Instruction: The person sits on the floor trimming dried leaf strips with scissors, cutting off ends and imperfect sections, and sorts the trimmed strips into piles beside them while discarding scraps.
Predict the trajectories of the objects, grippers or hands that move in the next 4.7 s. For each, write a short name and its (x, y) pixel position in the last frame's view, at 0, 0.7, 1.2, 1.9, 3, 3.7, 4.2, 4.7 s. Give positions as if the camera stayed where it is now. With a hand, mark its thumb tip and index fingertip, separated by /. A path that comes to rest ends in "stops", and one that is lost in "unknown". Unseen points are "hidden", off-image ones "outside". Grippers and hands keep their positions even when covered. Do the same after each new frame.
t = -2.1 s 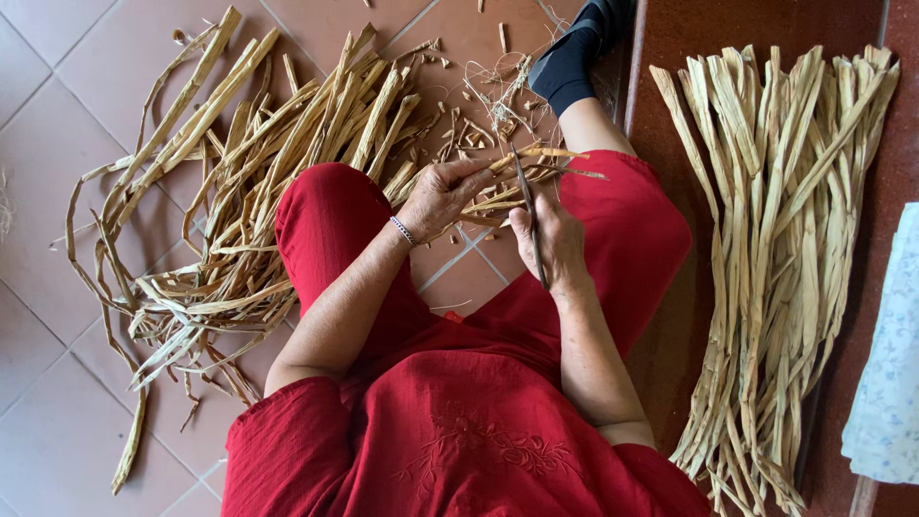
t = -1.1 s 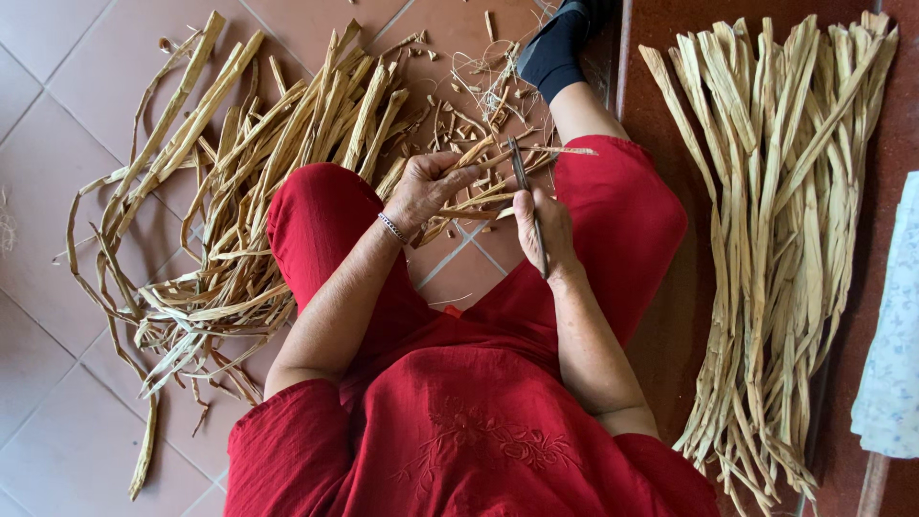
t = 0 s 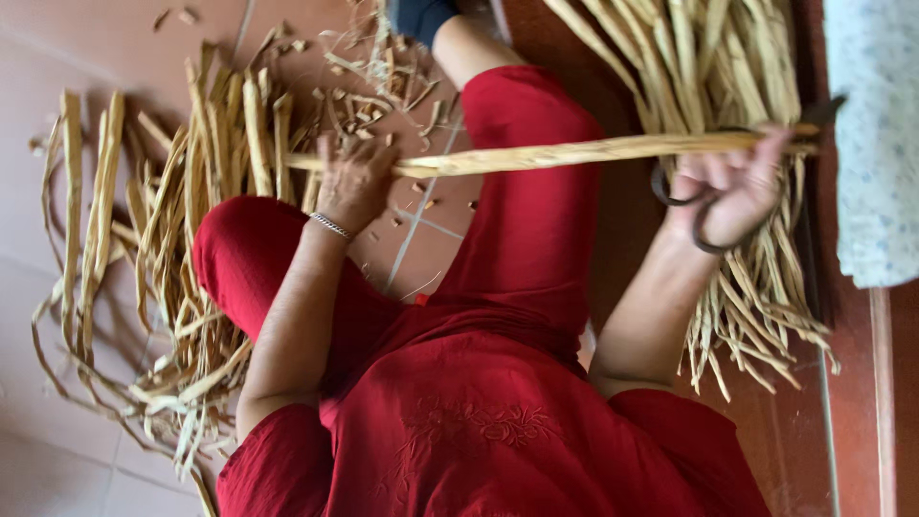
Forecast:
metal scissors with loop handles: (747, 161) (733, 318) (738, 327) (661, 164) (432, 92) (471, 107) (444, 166) (465, 142)
small bunch of dried leaf strips: (553, 154) (694, 149) hidden hidden hidden hidden hidden hidden
left hand: (391, 166)/(393, 160) outside (369, 87)/(366, 61) (247, 162)/(253, 165) (327, 234)/(310, 214) (401, 154)/(399, 128) (385, 144)/(385, 125) (391, 157)/(376, 138)
right hand: (799, 145)/(768, 141) (767, 314)/(753, 303) (792, 316)/(770, 301) (679, 153)/(647, 127) (414, 103)/(398, 75) (457, 115)/(444, 110) (428, 170)/(423, 133) (437, 139)/(446, 150)

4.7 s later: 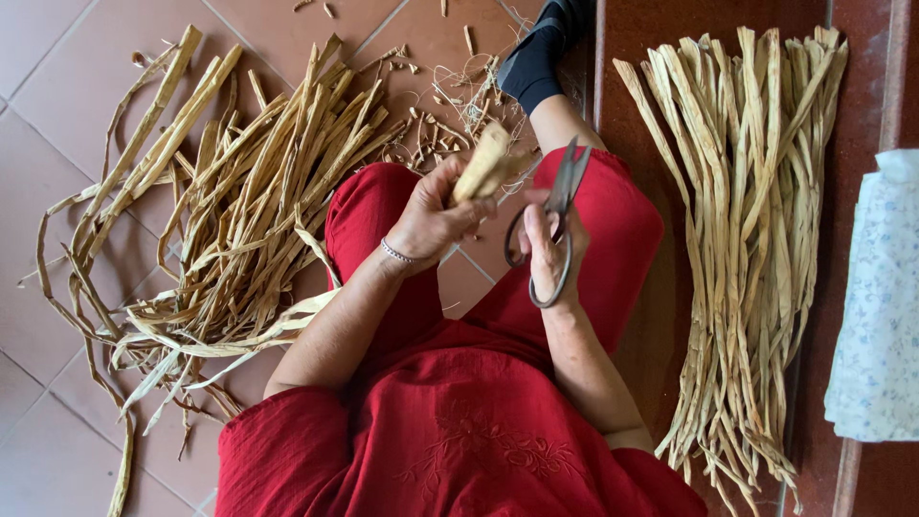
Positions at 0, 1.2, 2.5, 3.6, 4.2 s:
metal scissors with loop handles: (554, 215) (513, 226) (510, 230) (549, 215) (532, 222)
bunch of long pale dried leaf strips: (431, 223) (413, 214) (416, 217) (422, 235) (423, 243)
left hand: (489, 206)/(481, 185) (467, 191)/(461, 181) (465, 201)/(466, 187) (475, 219)/(475, 198) (470, 199)/(480, 190)
right hand: (533, 205)/(533, 216) (506, 216)/(497, 191) (504, 219)/(492, 210) (561, 204)/(523, 215) (521, 213)/(511, 221)

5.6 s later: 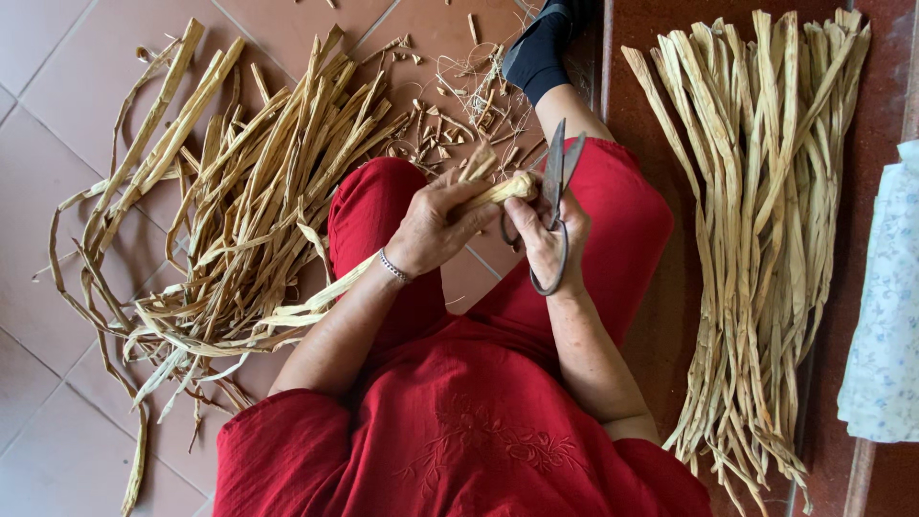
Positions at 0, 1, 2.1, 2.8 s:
metal scissors with loop handles: (551, 205) (511, 217) (541, 211) (617, 179)
bunch of long pale dried leaf strips: (424, 237) (416, 244) (421, 249) (401, 253)
left hand: (494, 214)/(493, 187) (481, 173)/(483, 179) (494, 191)/(491, 166) (548, 272)/(544, 237)
right hand: (515, 200)/(522, 178) (502, 208)/(501, 209) (509, 199)/(502, 197) (607, 155)/(603, 155)

